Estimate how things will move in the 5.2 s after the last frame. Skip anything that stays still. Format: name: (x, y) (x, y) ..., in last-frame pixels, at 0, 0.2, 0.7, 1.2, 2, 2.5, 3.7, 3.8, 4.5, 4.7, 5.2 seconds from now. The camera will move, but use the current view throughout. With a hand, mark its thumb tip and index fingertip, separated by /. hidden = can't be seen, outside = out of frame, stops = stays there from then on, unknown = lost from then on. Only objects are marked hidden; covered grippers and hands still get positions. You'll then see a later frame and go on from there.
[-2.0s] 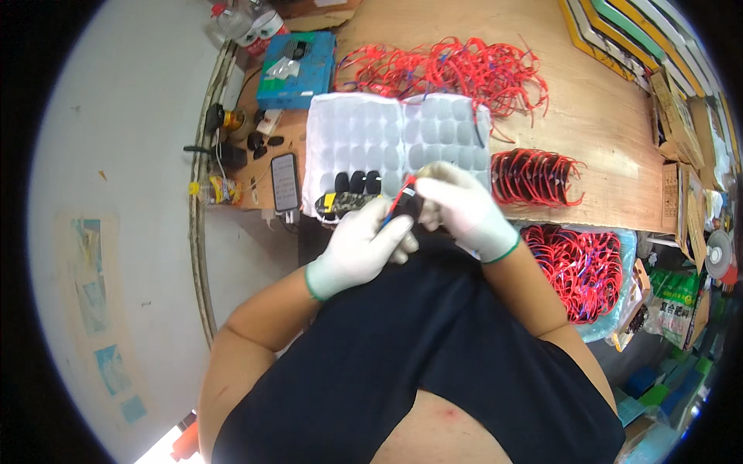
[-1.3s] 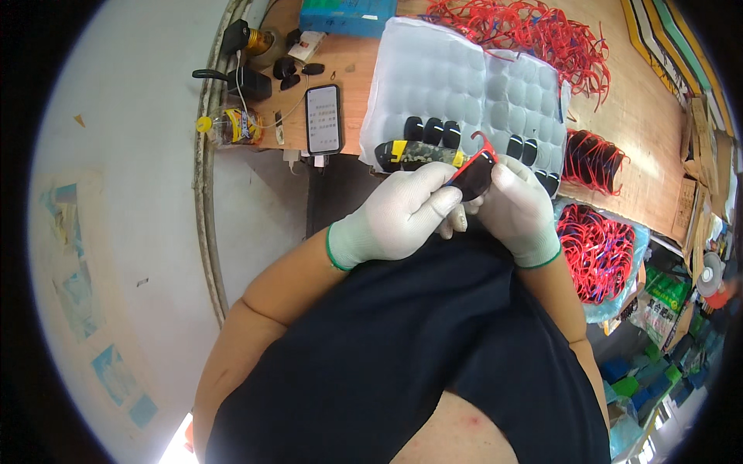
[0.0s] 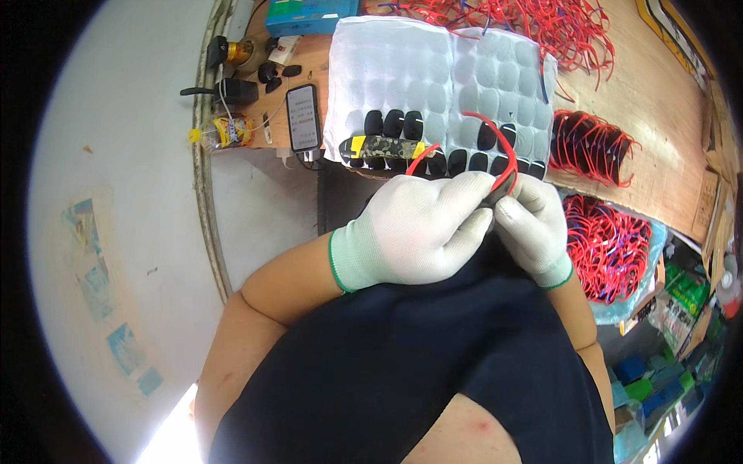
red and blue sunglasses frame: (493, 186) (494, 200) (455, 153) (476, 174) (436, 173) (444, 172) (381, 154) (380, 155) (392, 170) (403, 168) (518, 175)
dark sunglass lens: (499, 191) (491, 213) (463, 185) (472, 202) hidden hidden hidden hidden hidden hidden hidden
dark sunglass lens: (374, 122) (374, 122) (376, 119) (409, 128) (425, 178) (434, 168) (381, 149) (380, 150) (394, 169) (404, 170) (503, 180)
left hand: (474, 213)/(490, 185) (465, 233)/(482, 206) (385, 124)/(363, 114) (396, 127)/(398, 117) (404, 154)/(416, 166) (416, 139)/(438, 144) (366, 171)/(378, 173) (365, 170)/(377, 175) (370, 186)/(368, 193) (377, 187)/(369, 199) (494, 177)/(486, 179)
right hand: (492, 202)/(488, 208) (490, 224)/(501, 174) (473, 214)/(461, 161) (456, 204)/(462, 161) (438, 203)/(427, 203) (442, 191)/(449, 193) (374, 187)/(378, 183) (373, 187)/(378, 183) (385, 196)/(391, 192) (399, 199)/(401, 198) (508, 205)/(511, 197)

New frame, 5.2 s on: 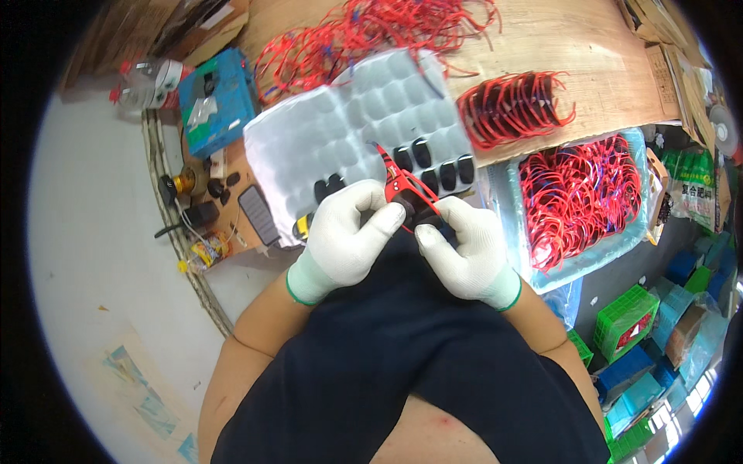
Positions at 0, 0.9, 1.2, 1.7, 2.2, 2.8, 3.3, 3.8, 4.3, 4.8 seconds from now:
red and blue sunglasses frame: (418, 200) (545, 96) (539, 98) (550, 98) stops
red and blue sunglasses frame: hidden (368, 45) (312, 87) (264, 237) (313, 252) (316, 234) (347, 233) (343, 223) (329, 234) (341, 249)
dark sunglass lens: (421, 153) (421, 153) (421, 153) (421, 153) (418, 147) (314, 241) (344, 245) (341, 231) (323, 244) (329, 267)
left hand: (396, 214)/(395, 216) (372, 20)/(368, 31) (306, 109)/(301, 95) (282, 245)/(271, 243) (326, 262)/(310, 236) (313, 250)/(323, 240) (338, 257)/(350, 248) (340, 246)/(350, 238) (325, 254)/(338, 241) (332, 279)/(333, 264)
right hand: (420, 231)/(422, 221) (544, 92)/(541, 98) (538, 93)/(535, 97) (492, 113)/(495, 103) (427, 146)/(423, 132) (336, 238)/(335, 210) (365, 215)/(357, 231) (363, 203)/(370, 223) (347, 242)/(350, 245) (345, 263)/(340, 258)

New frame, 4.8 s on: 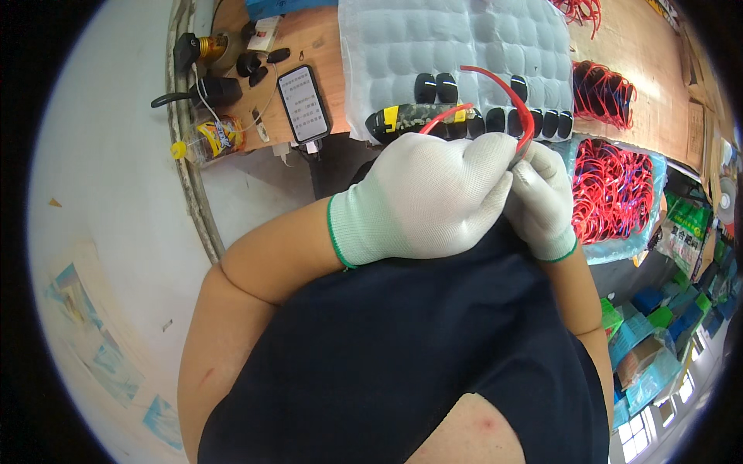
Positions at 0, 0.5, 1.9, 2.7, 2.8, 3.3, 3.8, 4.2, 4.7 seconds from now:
red and blue sunglasses frame: (515, 142) (489, 126) (500, 121) (474, 124) (466, 111) (469, 104) (476, 102) (479, 117) (481, 129)
dark sunglass lens: (518, 154) (516, 155) hidden hidden hidden hidden hidden hidden (496, 131)
dark sunglass lens: (426, 88) (412, 61) (486, 128) (462, 139) (453, 115) (453, 100) (458, 99) (464, 117) hidden
left hand: (495, 176)/(506, 155) (437, 67)/(416, 64) (474, 112)/(478, 122) (451, 138)/(452, 128) (448, 134)/(449, 124) (454, 117)/(449, 135) (456, 117)/(457, 129) (462, 139)/(475, 124) (474, 169)/(484, 135)
right hand: (510, 161)/(486, 156) (527, 177)/(527, 162) (509, 151)/(502, 151) (466, 169)/(464, 153) (464, 155)/(459, 142) (466, 134)/(466, 144) (477, 135)/(467, 137) (495, 120)/(473, 150) (505, 151)/(482, 144)

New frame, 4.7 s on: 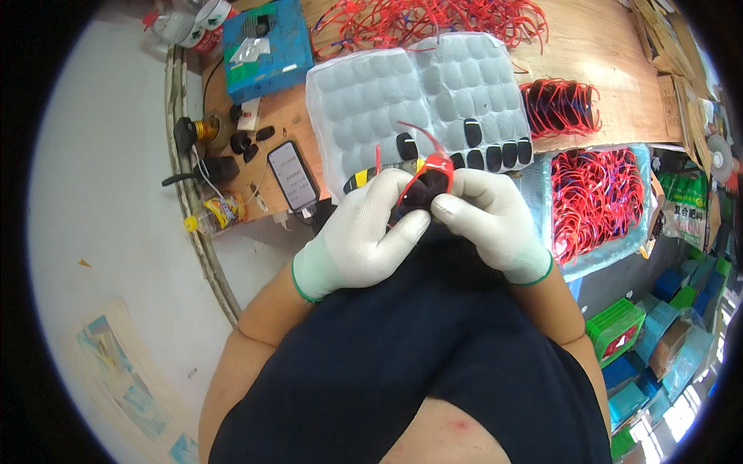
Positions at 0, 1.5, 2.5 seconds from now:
red and blue sunglasses frame: (418, 188) (529, 139) (576, 109)
left hand: (419, 221)/(424, 192) (459, 164)/(462, 167) (398, 34)/(379, 38)
right hand: (437, 203)/(420, 200) (541, 158)/(540, 147) (575, 103)/(572, 103)

